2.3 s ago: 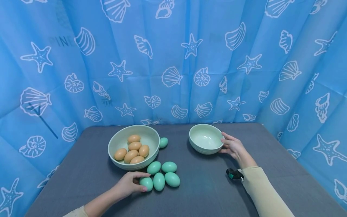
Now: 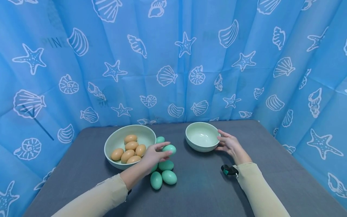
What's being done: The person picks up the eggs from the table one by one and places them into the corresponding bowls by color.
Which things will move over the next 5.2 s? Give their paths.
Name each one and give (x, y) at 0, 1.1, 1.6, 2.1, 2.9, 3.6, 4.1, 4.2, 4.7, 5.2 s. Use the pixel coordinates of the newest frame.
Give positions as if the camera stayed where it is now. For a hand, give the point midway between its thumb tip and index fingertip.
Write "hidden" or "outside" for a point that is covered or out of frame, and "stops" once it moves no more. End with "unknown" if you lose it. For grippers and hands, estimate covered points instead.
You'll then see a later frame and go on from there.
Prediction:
green egg: (169, 150) (188, 138) (198, 133) (204, 132) (205, 136) (207, 138) (208, 137) (208, 137) (206, 139) (206, 140)
left hand: (175, 147) (193, 134) (203, 130) (210, 129) (212, 134) (213, 136) (212, 136) (212, 137) (211, 136) (208, 134)

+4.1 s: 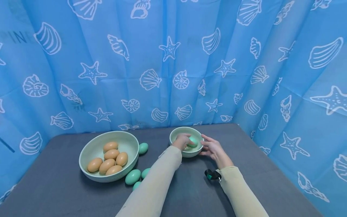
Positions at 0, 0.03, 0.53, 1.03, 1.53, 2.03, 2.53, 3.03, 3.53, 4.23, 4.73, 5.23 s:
green egg: (146, 173) (146, 173) (146, 173) (146, 173) (146, 173) (146, 173) (146, 173) (146, 173) (150, 172) (151, 171) (152, 167) (157, 162)
left hand: (196, 140) (196, 140) (195, 140) (192, 138) (183, 137) (169, 147) (160, 162) (157, 170) (156, 172) (160, 172) (160, 166) (165, 160)

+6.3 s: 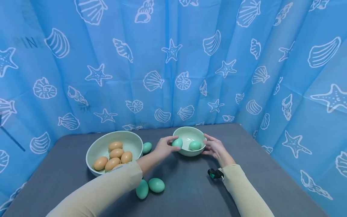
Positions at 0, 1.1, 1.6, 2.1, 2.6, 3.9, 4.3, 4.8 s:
green egg: (177, 143) (184, 133) (187, 132) (187, 136) (188, 139) stops
left hand: (182, 142) (188, 131) (190, 131) (189, 133) (192, 136) (185, 129) (176, 130) (165, 140)

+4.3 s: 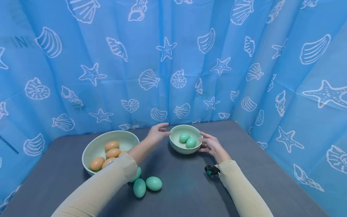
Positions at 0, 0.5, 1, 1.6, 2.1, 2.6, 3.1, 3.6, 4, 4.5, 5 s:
green egg: (154, 183) (154, 183) (154, 183) (154, 183) (154, 183) (154, 183) (155, 182) (157, 181) (157, 179) (158, 174) (160, 167)
left hand: (172, 129) (161, 139) (158, 146) (158, 159) (160, 176) (161, 186) (161, 187) (163, 185) (163, 181) (164, 174) (166, 167)

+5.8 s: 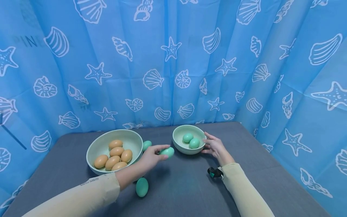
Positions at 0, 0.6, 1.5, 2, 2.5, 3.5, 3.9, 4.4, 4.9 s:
green egg: (167, 153) (170, 146) (178, 138) (183, 135) (187, 138) (193, 146) stops
left hand: (173, 151) (175, 143) (183, 136) (188, 133) (193, 138) (196, 146) (196, 145) (192, 143) (175, 154)

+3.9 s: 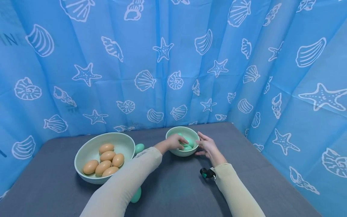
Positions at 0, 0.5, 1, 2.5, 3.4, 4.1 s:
green egg: (136, 195) (136, 195) (136, 195) (135, 192) (146, 171) (147, 159)
left hand: (190, 147) (186, 145) (169, 157) (145, 197) (155, 171) (154, 153)

